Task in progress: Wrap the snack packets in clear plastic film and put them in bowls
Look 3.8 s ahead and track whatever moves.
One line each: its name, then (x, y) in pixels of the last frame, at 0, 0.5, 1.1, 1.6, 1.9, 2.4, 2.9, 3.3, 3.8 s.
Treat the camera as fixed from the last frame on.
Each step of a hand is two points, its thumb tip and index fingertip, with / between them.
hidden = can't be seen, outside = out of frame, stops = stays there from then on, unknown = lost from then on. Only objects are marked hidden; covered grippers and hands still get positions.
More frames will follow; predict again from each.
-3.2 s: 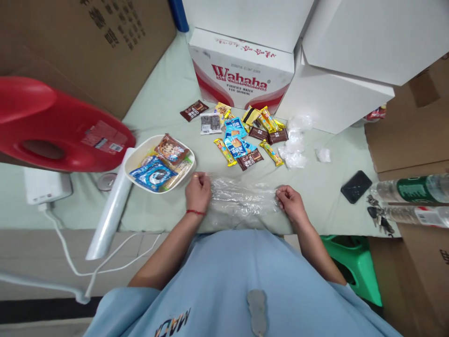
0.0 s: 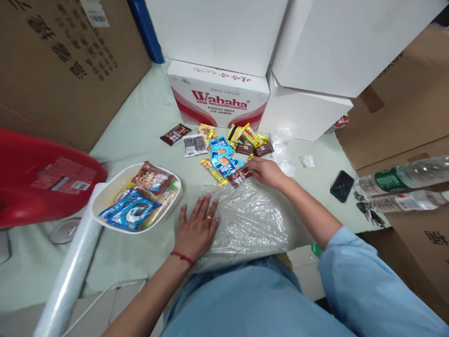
clear plastic film sheet: (247, 220) (242, 220) (243, 221) (245, 219) (244, 219) (241, 223) (237, 227) stops
brown snack packet with white lettering: (239, 176) (262, 150) (267, 142) (263, 148) (268, 132) (264, 193) (233, 212) (236, 213) (235, 217)
dark brown snack packet: (264, 149) (264, 149) (263, 151) (262, 151) (269, 134) (265, 194) (235, 213) (237, 214) (236, 219)
right hand: (252, 172)/(244, 170) (263, 154)/(259, 152) (269, 144)/(267, 142) (264, 157)/(259, 146) (263, 143)/(267, 133) (262, 200)/(267, 194) (236, 224)/(234, 207) (241, 222)/(238, 208) (239, 227)/(235, 210)

